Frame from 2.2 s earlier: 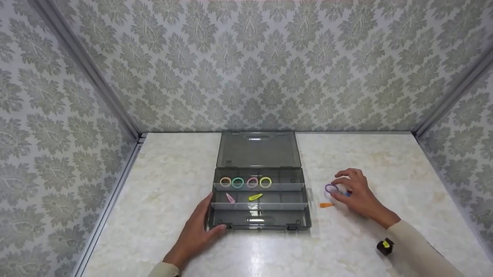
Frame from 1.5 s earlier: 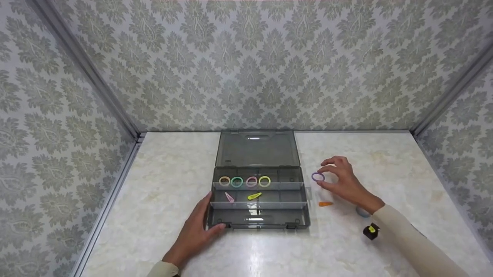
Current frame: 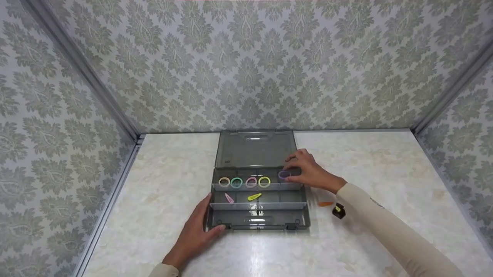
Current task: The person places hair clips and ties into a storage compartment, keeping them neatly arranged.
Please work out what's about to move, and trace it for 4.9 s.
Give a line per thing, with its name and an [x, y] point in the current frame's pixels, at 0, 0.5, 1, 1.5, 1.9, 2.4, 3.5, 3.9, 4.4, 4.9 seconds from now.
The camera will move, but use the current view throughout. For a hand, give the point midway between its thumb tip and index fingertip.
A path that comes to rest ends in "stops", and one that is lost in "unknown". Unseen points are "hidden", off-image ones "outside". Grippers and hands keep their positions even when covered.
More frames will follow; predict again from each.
purple hair tie: [284, 175] [279, 178] [276, 181] stops
blue hair tie: [363, 211] [363, 211] [363, 211] [363, 211] [363, 211] [363, 211] [366, 211] [366, 211] [361, 201] [342, 189]
right hand: [280, 175] [275, 177] [272, 178] [285, 174] [306, 174] [332, 176] [354, 208] [357, 210] [354, 200] [335, 189]

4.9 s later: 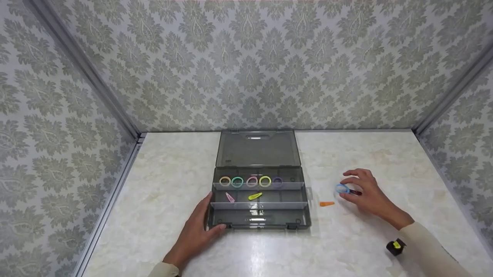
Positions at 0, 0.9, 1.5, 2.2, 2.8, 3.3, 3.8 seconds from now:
blue hair tie: [343, 189] [317, 178] [300, 173] [290, 176] stops
right hand: [335, 189] [310, 179] [295, 173] [285, 175] [285, 176] [289, 174] [312, 177]

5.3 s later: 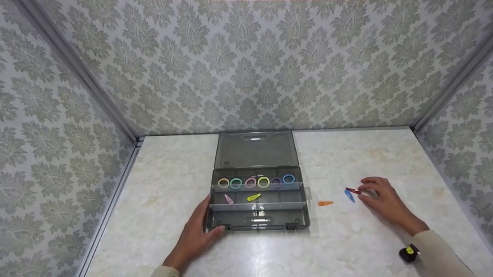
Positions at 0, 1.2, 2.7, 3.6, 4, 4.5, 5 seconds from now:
red hair clip: [353, 190] [332, 178] [274, 192] [262, 200] stops
right hand: [353, 192] [331, 180] [276, 191] [260, 197] [258, 198] [270, 186] [287, 183]

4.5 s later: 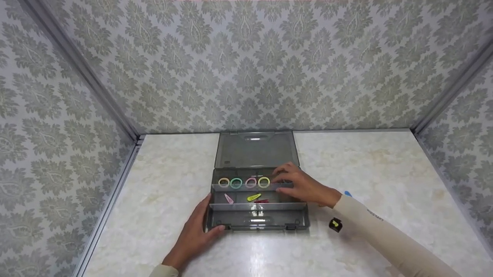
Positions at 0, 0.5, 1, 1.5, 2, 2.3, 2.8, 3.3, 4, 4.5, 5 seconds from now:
blue hair clip: [347, 194] hidden hidden hidden [349, 196] [349, 195] [348, 194] [346, 192] [331, 180] [313, 177] [298, 176]
right hand: [270, 186] [287, 183] [311, 181] [335, 188] [341, 194] [342, 194] [342, 195] [341, 192] [327, 182] [309, 178] [294, 176]

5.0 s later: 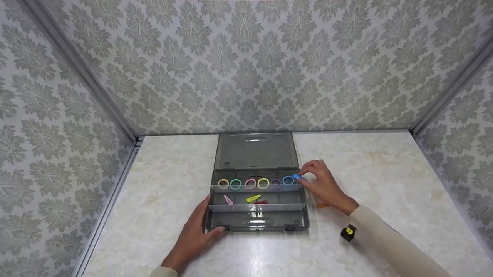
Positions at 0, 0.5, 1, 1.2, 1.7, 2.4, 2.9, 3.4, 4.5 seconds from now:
blue hair clip: [297, 177] [284, 181] [276, 186] [274, 188] [271, 192] [271, 195] [275, 200] stops
right hand: [293, 177] [281, 181] [273, 186] [271, 187] [268, 191] [267, 194] [271, 191] [288, 188] [322, 198]

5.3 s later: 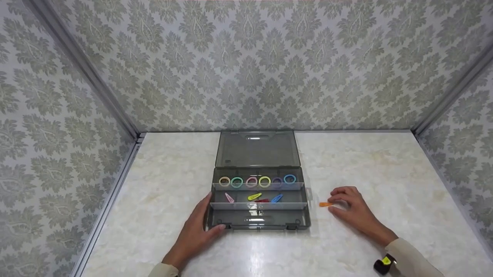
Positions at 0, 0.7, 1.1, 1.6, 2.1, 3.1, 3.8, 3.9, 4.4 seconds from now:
orange hair clip: [327, 204] [326, 204] [325, 204] [325, 205] [325, 206] [312, 183] [294, 191] [293, 191] [292, 196]
right hand: [323, 203] [323, 203] [323, 204] [323, 205] [324, 206] [310, 184] [293, 191] [292, 192] [289, 194]

